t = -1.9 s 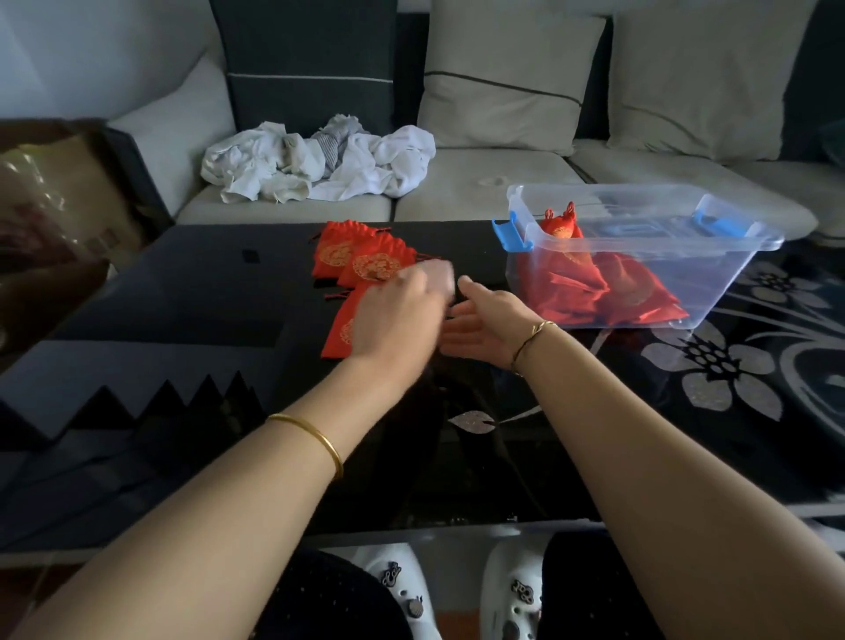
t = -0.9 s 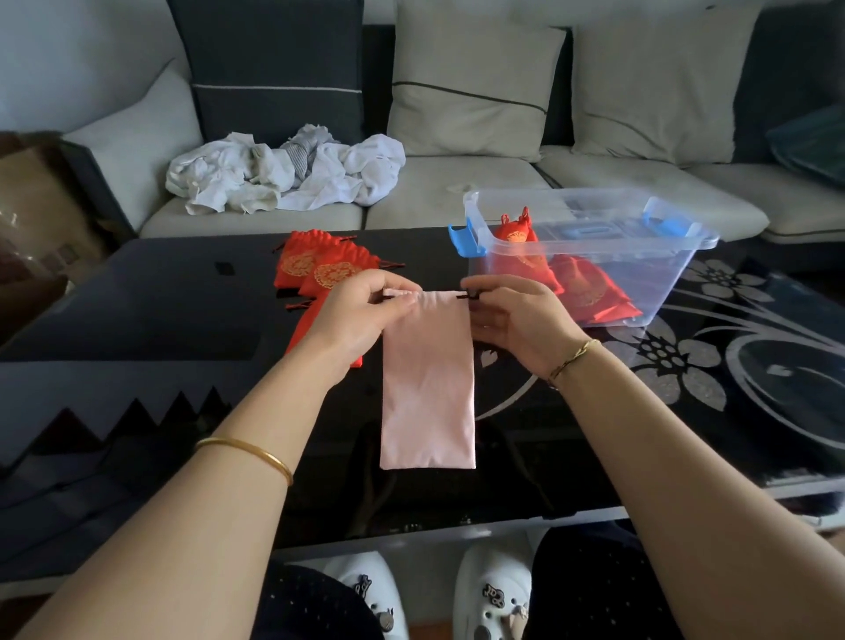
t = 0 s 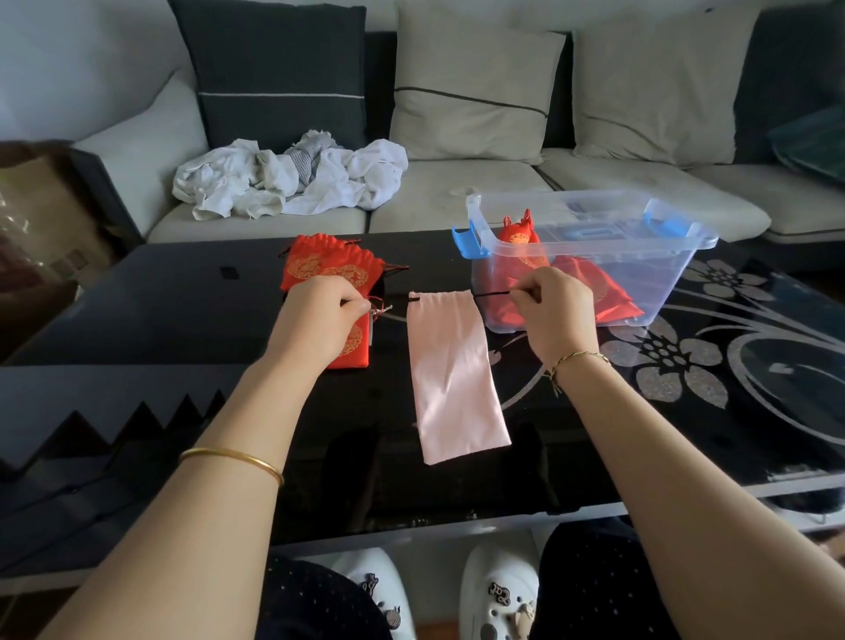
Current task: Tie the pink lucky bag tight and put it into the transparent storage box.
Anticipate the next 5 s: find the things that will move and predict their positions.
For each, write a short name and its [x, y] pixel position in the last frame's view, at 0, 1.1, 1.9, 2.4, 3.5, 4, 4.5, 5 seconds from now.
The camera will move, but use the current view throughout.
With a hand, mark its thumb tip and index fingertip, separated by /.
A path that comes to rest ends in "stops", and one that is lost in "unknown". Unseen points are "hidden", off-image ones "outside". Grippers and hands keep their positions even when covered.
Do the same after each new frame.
pink satin drawstring bag: [454, 377] [428, 377] [438, 392] [458, 392] [478, 393] [463, 380] [429, 354] [449, 385]
left hand: [363, 292]/[363, 305] [456, 309]/[449, 309] [423, 284]/[439, 295] [417, 300]/[429, 282] [440, 287]/[442, 283] [427, 272]/[424, 269] [404, 251]/[406, 251] [455, 301]/[462, 304]
right hand: [526, 285]/[519, 295] [487, 242]/[478, 248] [450, 290]/[450, 306] [426, 319]/[427, 303] [461, 286]/[450, 300] [456, 260]/[449, 287] [491, 250]/[471, 255] [476, 229]/[488, 270]

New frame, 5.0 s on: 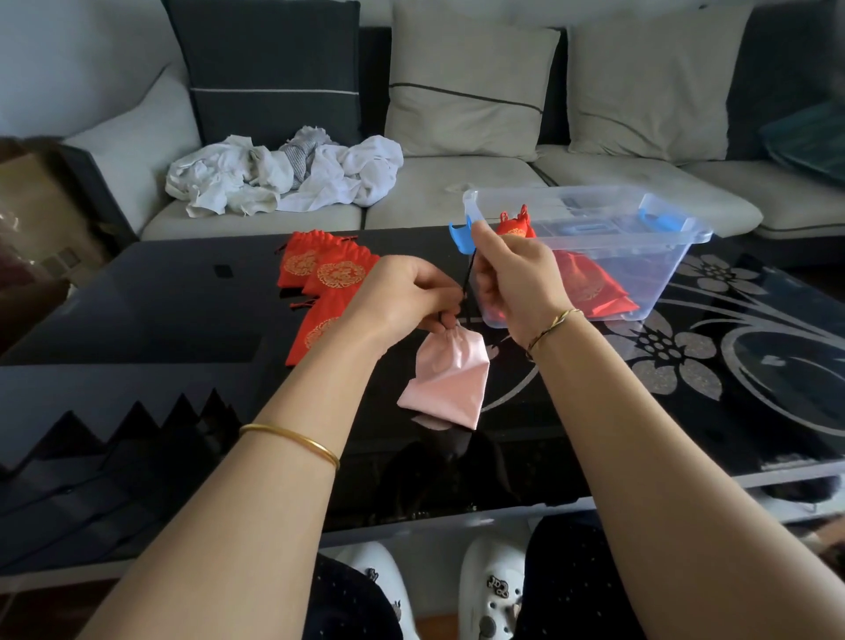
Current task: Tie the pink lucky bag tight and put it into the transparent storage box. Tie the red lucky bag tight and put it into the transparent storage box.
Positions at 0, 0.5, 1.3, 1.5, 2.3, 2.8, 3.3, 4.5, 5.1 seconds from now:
pink satin drawstring bag: [448, 379] [448, 374] [439, 363] [439, 364] [427, 370] [435, 354] [455, 344] [588, 208] [580, 231]
left hand: [453, 295]/[460, 298] [435, 287]/[443, 294] [413, 283]/[426, 285] [404, 288]/[423, 291] [419, 281]/[439, 273] [438, 280]/[442, 274] [422, 274]/[426, 284] [466, 182]/[478, 176] [365, 320]/[355, 308]
right hand: [474, 223]/[486, 264] [447, 288]/[439, 284] [425, 298]/[427, 281] [416, 298]/[416, 288] [447, 284]/[449, 297] [448, 282]/[447, 286] [487, 277]/[482, 290] [589, 198]/[602, 196] [505, 196]/[488, 193]

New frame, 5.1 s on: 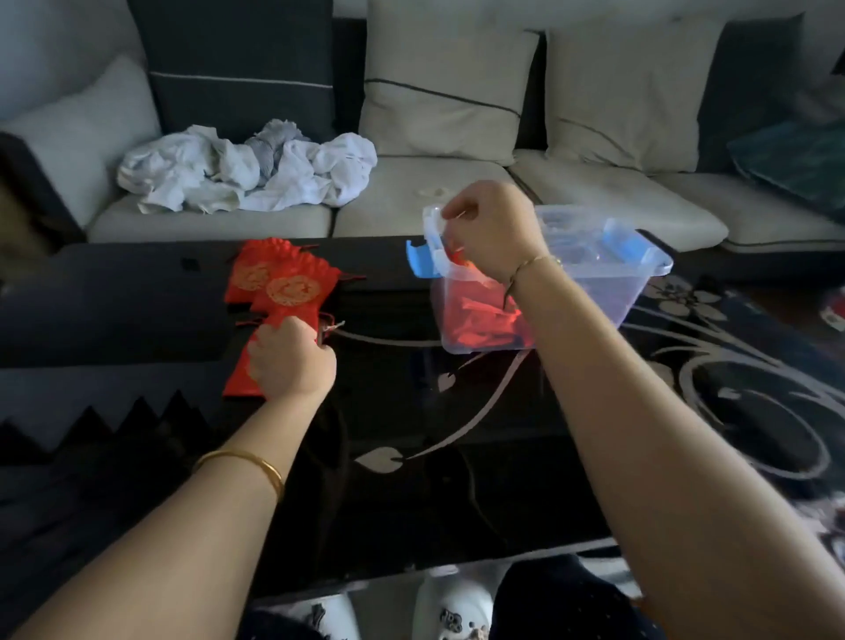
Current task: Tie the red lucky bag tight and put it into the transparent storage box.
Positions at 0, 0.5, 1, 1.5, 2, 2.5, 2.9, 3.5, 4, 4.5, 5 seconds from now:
pink satin drawstring bag: [541, 257] [536, 276] stops
red drawstring bag with gold emblem: [253, 359] [295, 396] [321, 375] [370, 347] [389, 351] [384, 346] [392, 348] [391, 346] [398, 343] [380, 351] [381, 392]
left hand: [314, 345]/[305, 331] [354, 408]/[355, 423] [268, 383]/[235, 368] [327, 327]/[324, 323] [358, 323]/[364, 322] [357, 317]/[357, 308] [326, 315]/[345, 299] [311, 311]/[320, 309] [290, 290]/[310, 319] [313, 237]/[327, 260] [426, 308]/[421, 326]
right hand: [460, 222]/[444, 217] [346, 384]/[363, 401] [364, 380]/[368, 378] [397, 371]/[405, 341] [439, 356]/[408, 329] [435, 325]/[425, 335] [472, 317]/[455, 317] [476, 317]/[472, 324] [497, 303]/[488, 322] [507, 280]/[494, 295] [442, 238]/[415, 271]

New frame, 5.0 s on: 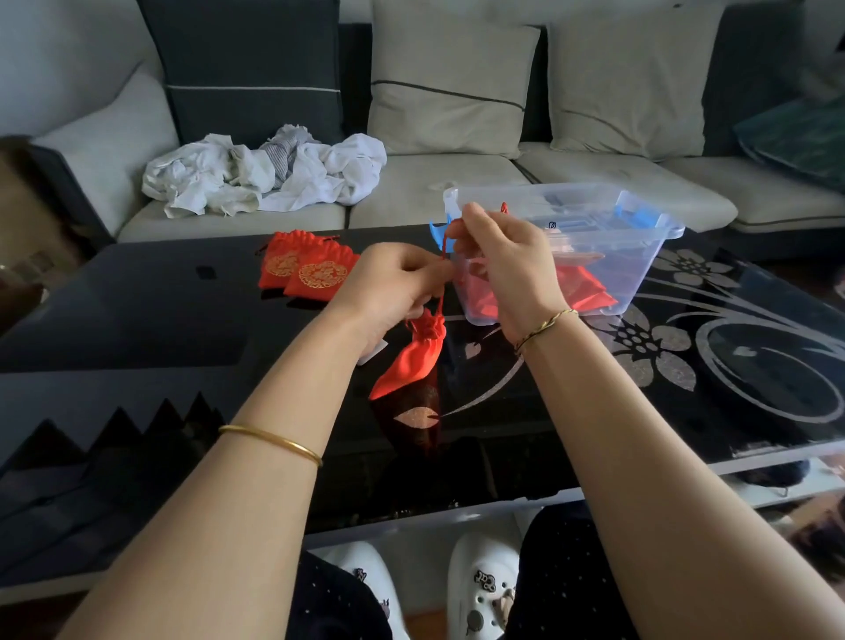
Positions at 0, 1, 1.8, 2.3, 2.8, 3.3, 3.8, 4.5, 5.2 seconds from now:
red drawstring bag with gold emblem: [413, 358] [417, 378] [439, 338] [438, 331] [453, 342] [436, 337] [436, 331] [449, 319] [458, 338]
left hand: [458, 268]/[453, 287] [429, 268]/[449, 241] [391, 251]/[421, 274] [402, 238]/[423, 266] [456, 291]/[454, 308] [422, 284]/[427, 289] [388, 272]/[385, 258] [443, 288]/[443, 281] [416, 270]/[421, 278]
right hand: [470, 202]/[448, 232] [440, 280]/[416, 285] [496, 249]/[478, 280] [510, 272]/[502, 286] [482, 234]/[452, 279] [423, 305]/[429, 293] [437, 291]/[432, 295] [449, 288]/[442, 298] [464, 293]/[454, 295]

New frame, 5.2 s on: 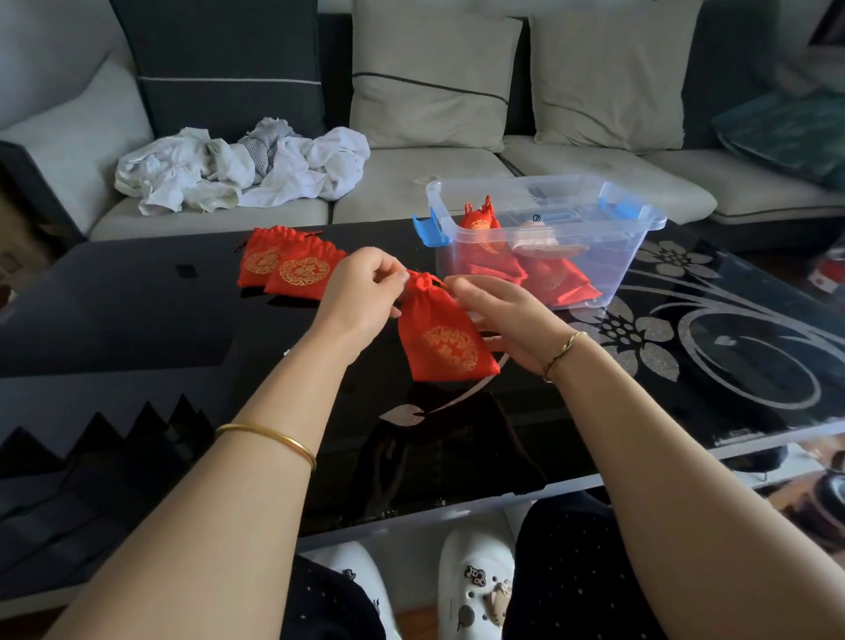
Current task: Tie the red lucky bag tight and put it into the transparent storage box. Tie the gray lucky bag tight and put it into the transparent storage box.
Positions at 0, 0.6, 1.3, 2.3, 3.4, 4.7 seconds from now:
red drawstring bag with gold emblem: [442, 334] [539, 212] [534, 233] stops
small gray drawstring bag: [356, 344] [356, 344] hidden [377, 375] [381, 351] [406, 363]
left hand: [398, 265]/[404, 273] [451, 222]/[462, 215] [368, 250]/[377, 236] [368, 360]/[355, 344] [339, 318]/[344, 323] [407, 314]/[401, 322]
right hand: [448, 288]/[438, 290] [548, 195]/[551, 189] [550, 185]/[549, 190] [392, 360]/[386, 328] [429, 316]/[430, 323] [396, 282]/[392, 307]

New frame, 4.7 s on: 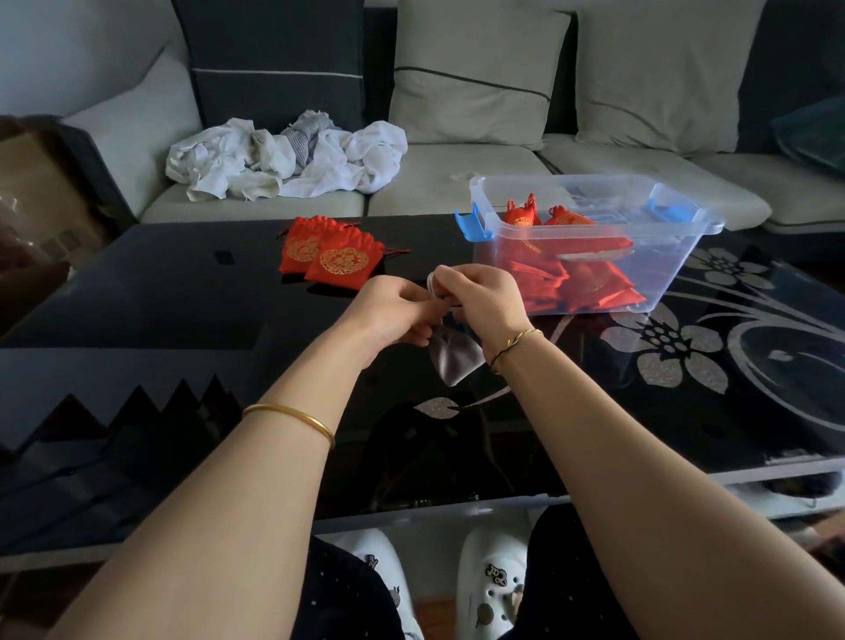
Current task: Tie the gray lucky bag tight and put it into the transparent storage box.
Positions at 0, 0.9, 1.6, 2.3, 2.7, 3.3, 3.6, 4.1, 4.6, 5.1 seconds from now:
small gray drawstring bag: [454, 354] [444, 340] [446, 335] [455, 334] [439, 325] [430, 343] [450, 348] [436, 343] [435, 333] [438, 333]
left hand: [448, 307]/[442, 315] [426, 298]/[427, 285] [418, 274]/[431, 265] [441, 278]/[442, 275] [420, 285]/[421, 292] [440, 281]/[447, 295] [447, 309]/[452, 310] [437, 288]/[440, 296] [434, 286]/[427, 268] [430, 268]/[433, 241]
right hand: [440, 275]/[434, 299] [424, 293]/[428, 299] [428, 289]/[429, 296] [453, 269]/[447, 280] [479, 280]/[472, 292] [467, 299]/[461, 315] [445, 274]/[446, 287] [447, 302]/[439, 294] [446, 287]/[448, 284] [453, 276]/[447, 277]

